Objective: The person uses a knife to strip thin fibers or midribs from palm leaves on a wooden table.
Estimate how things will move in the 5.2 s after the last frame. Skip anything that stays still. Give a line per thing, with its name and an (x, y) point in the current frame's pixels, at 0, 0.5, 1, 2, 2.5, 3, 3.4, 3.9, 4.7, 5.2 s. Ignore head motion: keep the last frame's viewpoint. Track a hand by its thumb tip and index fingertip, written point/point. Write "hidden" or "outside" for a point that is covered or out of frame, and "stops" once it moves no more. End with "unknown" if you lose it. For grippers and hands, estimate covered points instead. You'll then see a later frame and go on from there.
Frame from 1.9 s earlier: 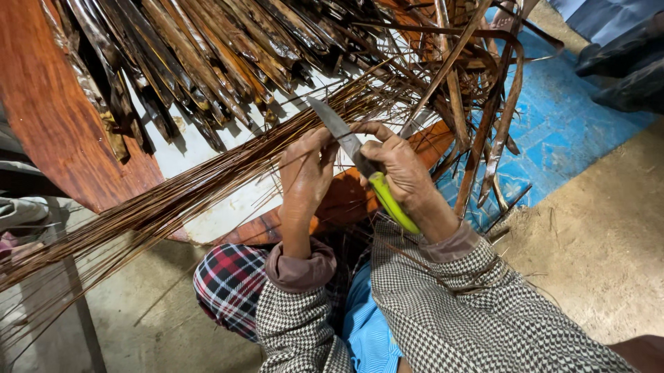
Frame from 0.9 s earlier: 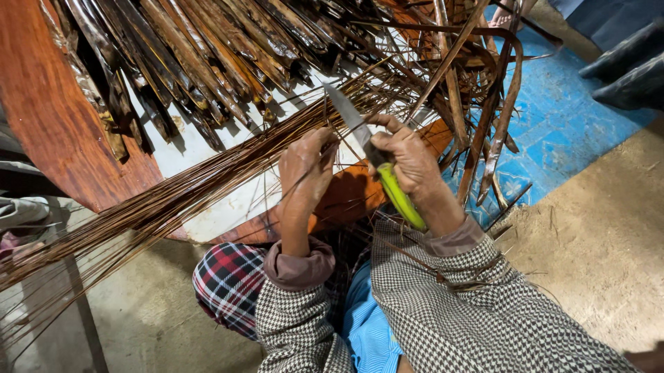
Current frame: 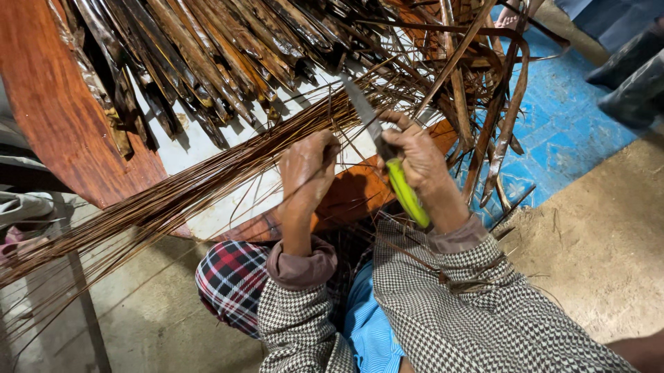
knife with green handle: (388, 153) (392, 145) (402, 133) (433, 114) (367, 171) (368, 169) (414, 135) (375, 167) (386, 149) (391, 152)
thin palm midrib: (306, 181) (305, 189) (301, 189) (294, 191) (296, 194) (298, 194) (298, 192) (302, 193) (296, 195) (287, 141)
left hand: (333, 148)/(337, 148) (332, 153)/(335, 152) (333, 154)/(334, 153) (325, 154)/(326, 155) (326, 151)/(326, 151) (331, 149)/(330, 150) (322, 147)/(322, 148) (335, 146)/(334, 147) (324, 141)/(325, 142) (296, 121)/(299, 123)
right hand: (384, 135)/(381, 116) (388, 129)/(386, 114) (400, 115)/(401, 98) (435, 98)/(440, 79) (362, 153)/(352, 135) (361, 152)/(353, 133) (414, 117)/(415, 96) (371, 146)/(368, 128) (386, 133)/(386, 113) (390, 135)/(388, 115)

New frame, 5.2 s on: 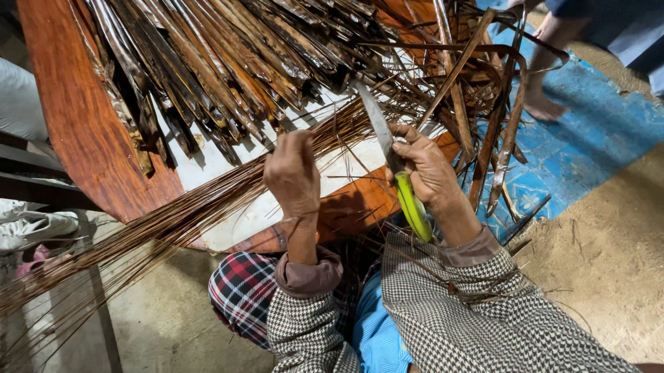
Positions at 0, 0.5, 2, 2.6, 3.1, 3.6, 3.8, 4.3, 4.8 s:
knife with green handle: (395, 164) (389, 171) (411, 148) (394, 128) (383, 122) (407, 116) (406, 116) (411, 110) (400, 109)
thin palm midrib: (296, 155) (281, 155) (244, 159) (266, 137) (296, 120) (290, 111) (290, 114) (242, 125) (242, 125)
left hand: (303, 137)/(306, 139) (283, 141)/(301, 143) (254, 151)/(244, 148) (263, 143)/(260, 143) (302, 125)/(300, 127) (300, 112)/(308, 112) (307, 117)/(321, 114) (310, 129)/(310, 123) (297, 143)/(295, 121)
right hand: (393, 147)/(391, 129) (385, 156)/(380, 142) (412, 132)/(400, 121) (390, 111)/(369, 108) (374, 108)/(355, 100) (404, 98)/(387, 93) (402, 100)/(386, 96) (412, 92)/(392, 89) (399, 92)/(383, 87)

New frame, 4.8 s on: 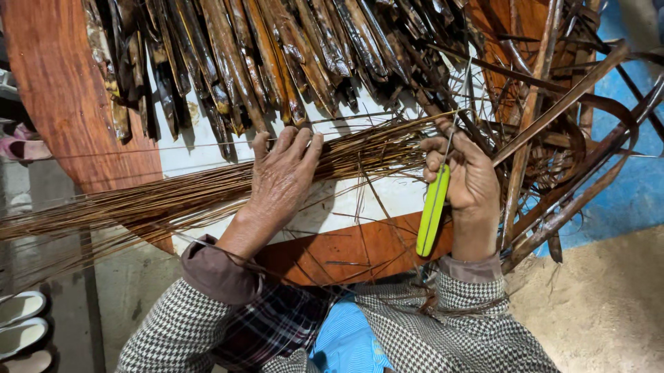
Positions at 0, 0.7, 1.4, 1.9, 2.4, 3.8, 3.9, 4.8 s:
knife with green handle: (447, 157) (487, 156) (433, 169) (439, 160) (424, 163) (428, 153) (431, 154) (407, 173)
thin palm midrib: (389, 128) (440, 134) (426, 135) (429, 137) (418, 141) (417, 140) (421, 140) (401, 150)
left hand: (312, 163)/(317, 137) (333, 166)/(322, 168) (323, 170)/(321, 167) (244, 142)/(245, 135) (242, 153)/(267, 151) (300, 246)/(283, 240) (278, 247)/(264, 239) outside/(288, 368)
right hand: (455, 138)/(438, 120) (498, 139)/(488, 123) (439, 148)/(423, 138) (440, 150)/(429, 130) (424, 153)/(414, 138) (434, 144)/(426, 128) (434, 146)/(427, 127) (409, 159)/(397, 148)

